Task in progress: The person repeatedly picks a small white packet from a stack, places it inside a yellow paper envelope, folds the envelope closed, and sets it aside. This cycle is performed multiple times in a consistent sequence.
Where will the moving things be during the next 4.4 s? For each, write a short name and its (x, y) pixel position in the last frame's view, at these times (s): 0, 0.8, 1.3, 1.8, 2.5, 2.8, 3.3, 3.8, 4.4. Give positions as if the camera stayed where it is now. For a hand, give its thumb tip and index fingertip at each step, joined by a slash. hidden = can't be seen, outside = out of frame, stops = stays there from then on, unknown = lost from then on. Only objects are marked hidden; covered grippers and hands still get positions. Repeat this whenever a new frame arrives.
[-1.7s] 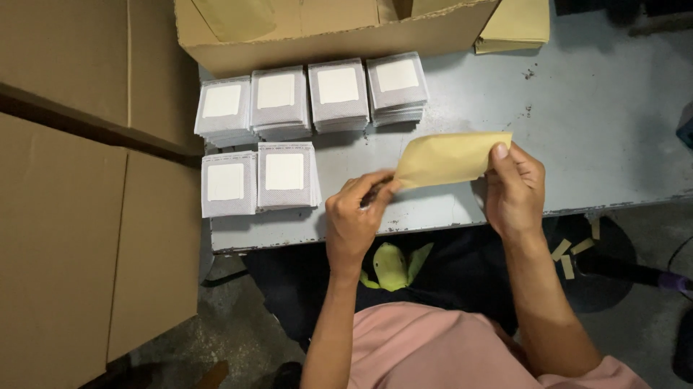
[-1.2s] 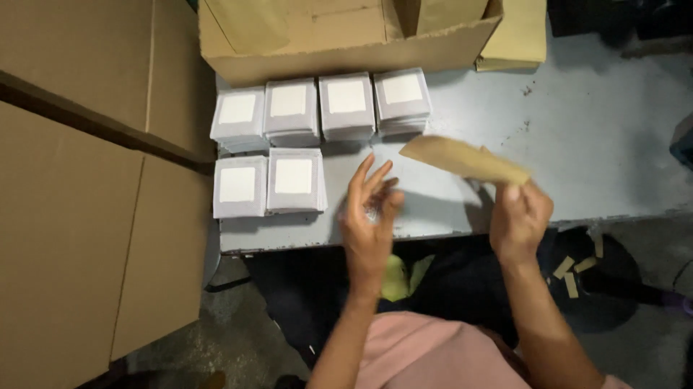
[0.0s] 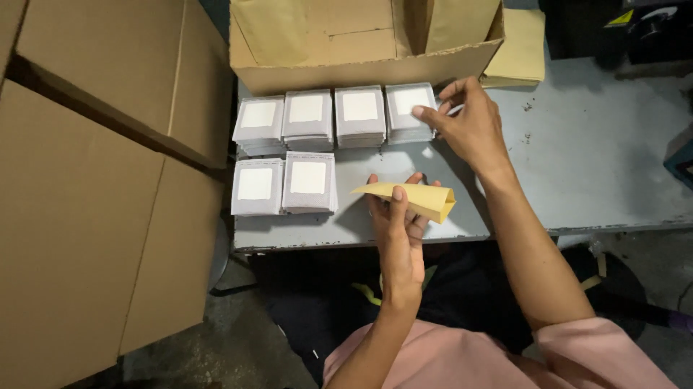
yellow paper envelope: (409, 198) (410, 172) (409, 175) (407, 177) (416, 181) (436, 176) (439, 171) (411, 148) (448, 165)
small white packet: (410, 106) (504, 146) (494, 179) (476, 180) hidden hidden hidden hidden hidden
left hand: (398, 185)/(373, 176) (398, 168)/(370, 166) (402, 169)/(368, 168) (415, 166)/(363, 170) (424, 171)/(375, 174) (428, 174)/(393, 170) (417, 183)/(409, 172) (403, 189)/(384, 163) (418, 199)/(411, 181)
right hand: (419, 114)/(445, 100) (513, 157)/(518, 136) (486, 185)/(504, 177) (471, 185)/(482, 181) (460, 198)/(463, 178) (452, 180)/(462, 173) (452, 150)/(449, 146) (434, 169)/(427, 161) (478, 147)/(456, 143)

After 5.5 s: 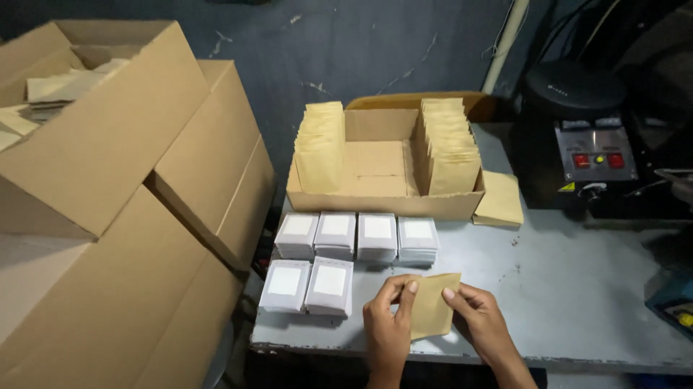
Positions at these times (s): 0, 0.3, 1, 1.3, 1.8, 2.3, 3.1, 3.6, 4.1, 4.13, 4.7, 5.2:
yellow paper envelope: (431, 306) (417, 273) (330, 146) (318, 164) (317, 174) stops
yellow paper envelope: (499, 197) (499, 197) (499, 197) (499, 197) (499, 197) (499, 197) (499, 197) (499, 197) (499, 194) (497, 194) (523, 204) (419, 275)
left hand: (414, 282)/(419, 283) (405, 270)/(404, 265) (307, 130)/(313, 127) (293, 145)/(298, 142) (285, 161)/(293, 145) (288, 176)/(296, 158) (366, 229)/(369, 209) (413, 291)/(411, 280) (413, 294)/(411, 282) (412, 294)/(411, 282) (407, 299)/(406, 285) (400, 287)/(396, 293)
right hand: (445, 290)/(429, 292) (436, 264)/(441, 271) (363, 132)/(359, 127) (345, 149)/(339, 149) (338, 156)/(334, 153) (339, 160)/(334, 156) (471, 192)/(465, 186) (488, 231)/(486, 210) (499, 222)/(493, 219) (499, 222)/(492, 219) (541, 224)/(551, 232) (435, 288)/(442, 264)

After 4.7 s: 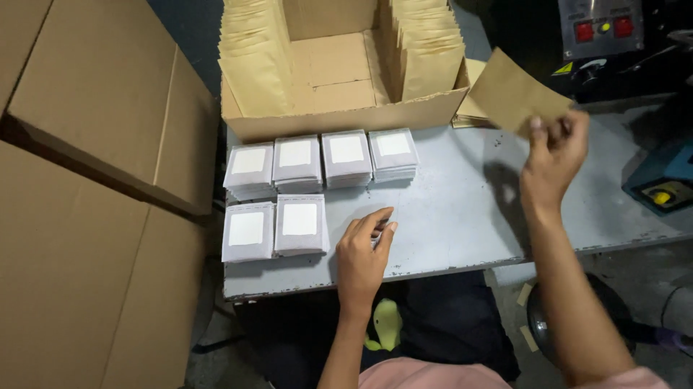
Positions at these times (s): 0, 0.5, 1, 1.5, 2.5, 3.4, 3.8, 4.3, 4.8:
yellow paper envelope: (518, 95) (402, 197) (419, 208) (416, 208) (445, 194) (408, 197) (401, 208) stops
left hand: (392, 227)/(390, 211) (383, 216)/(379, 222) (367, 218)/(384, 195) (390, 218)/(365, 191) (420, 237)/(402, 215) (390, 218)/(383, 222) (379, 218)/(375, 221) (383, 219)/(377, 218) (377, 223)/(372, 224)
right hand: (540, 118)/(552, 126) (422, 209)/(426, 181) (442, 200)/(447, 204) (434, 204)/(448, 168) (425, 224)/(439, 184) (445, 195)/(445, 191) (433, 203)/(440, 182) (428, 207)/(449, 198) (428, 204)/(433, 203)

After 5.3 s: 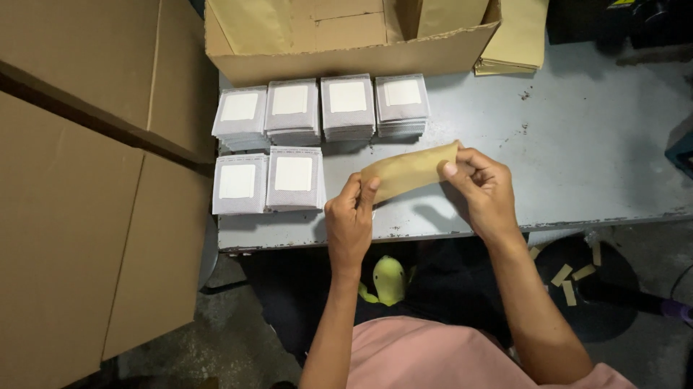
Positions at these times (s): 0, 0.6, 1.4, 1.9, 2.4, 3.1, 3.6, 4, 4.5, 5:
yellow paper envelope: (409, 172) (424, 169) (434, 166) (398, 187) (391, 185) (385, 189) (386, 190) (386, 190) (386, 186) (397, 179)
small white packet: (402, 96) (402, 96) (402, 96) (402, 96) (402, 96) (402, 96) (402, 97) (414, 95) (463, 118) (500, 161)
left hand: (370, 183)/(375, 188) (388, 182)/(386, 175) (392, 185)/(387, 172) (408, 195)/(349, 149) (393, 187)/(343, 158) (384, 194)/(340, 164) (383, 194)/(341, 163) (385, 194)/(342, 163) (371, 184)/(342, 162) (359, 180)/(376, 166)
right hand: (442, 162)/(436, 163) (470, 155)/(449, 158) (475, 149)/(453, 151) (427, 222)/(416, 206) (480, 158)/(456, 173) (420, 110)/(441, 88) (424, 115)/(439, 94) (426, 107)/(442, 88) (479, 117)/(470, 105) (502, 172)/(513, 152)

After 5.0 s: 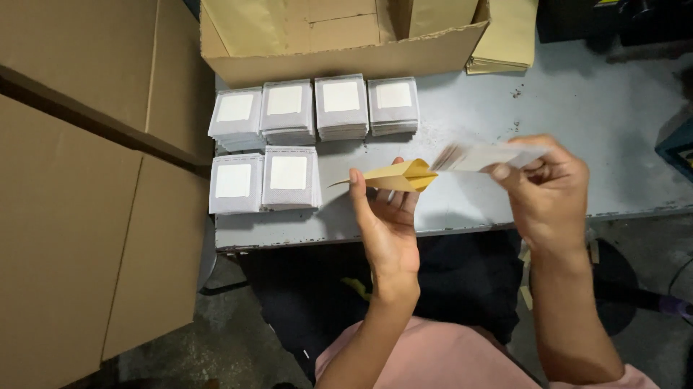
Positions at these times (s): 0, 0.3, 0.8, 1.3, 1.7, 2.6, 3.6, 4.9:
yellow paper envelope: (390, 176) (389, 178) (395, 179) (394, 179) (411, 166) (401, 159) (406, 187) (415, 176)
small white packet: (489, 158) (456, 178) (447, 181) hidden hidden hidden hidden hidden
left hand: (352, 177)/(370, 164) (354, 175)/(367, 171) (375, 175)/(356, 171) (374, 174)/(360, 171) (378, 177)/(380, 172) (395, 180)/(378, 168) (393, 182)/(386, 201) (348, 185)/(391, 174)
right hand: (492, 169)/(503, 149) (451, 183)/(459, 172) (446, 181)/(454, 172) (434, 195)/(443, 160) (449, 175)/(461, 146) (408, 172)/(413, 152) (415, 164)/(419, 168) (454, 152)/(457, 147)

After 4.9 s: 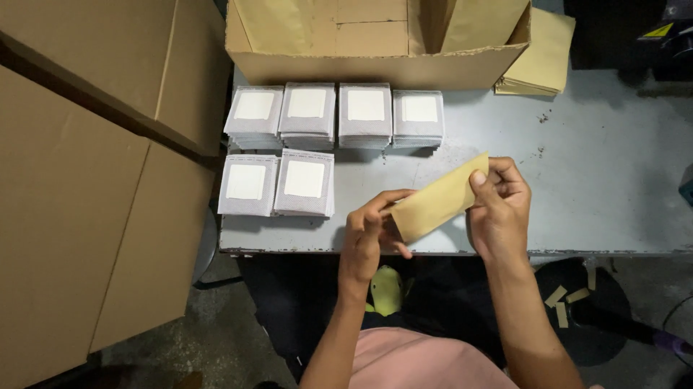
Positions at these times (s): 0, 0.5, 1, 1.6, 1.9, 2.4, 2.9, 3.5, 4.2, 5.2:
yellow paper envelope: (440, 199) (436, 180) (460, 171) (407, 175) (338, 58) outside (266, 21) stops
yellow paper envelope: (541, 52) (541, 52) (541, 52) (541, 52) (541, 52) (541, 52) (541, 52) (541, 52) (541, 52) (583, 55)
left hand: (372, 204)/(414, 193) (424, 228)/(413, 211) (426, 219)/(399, 183) (377, 173)/(371, 163) (278, 49)/(276, 43) outside (213, 11)/(234, 11) (297, 86)/(301, 42) (407, 193)/(405, 170) (407, 209)/(400, 187)
right hand: (477, 174)/(480, 169) (454, 180)/(462, 163) (492, 165)/(498, 161) (454, 142)/(441, 143) (366, 24)/(392, 6) outside outside (388, 12)/(382, 0) (524, 92)/(540, 51) (610, 80)/(607, 75)

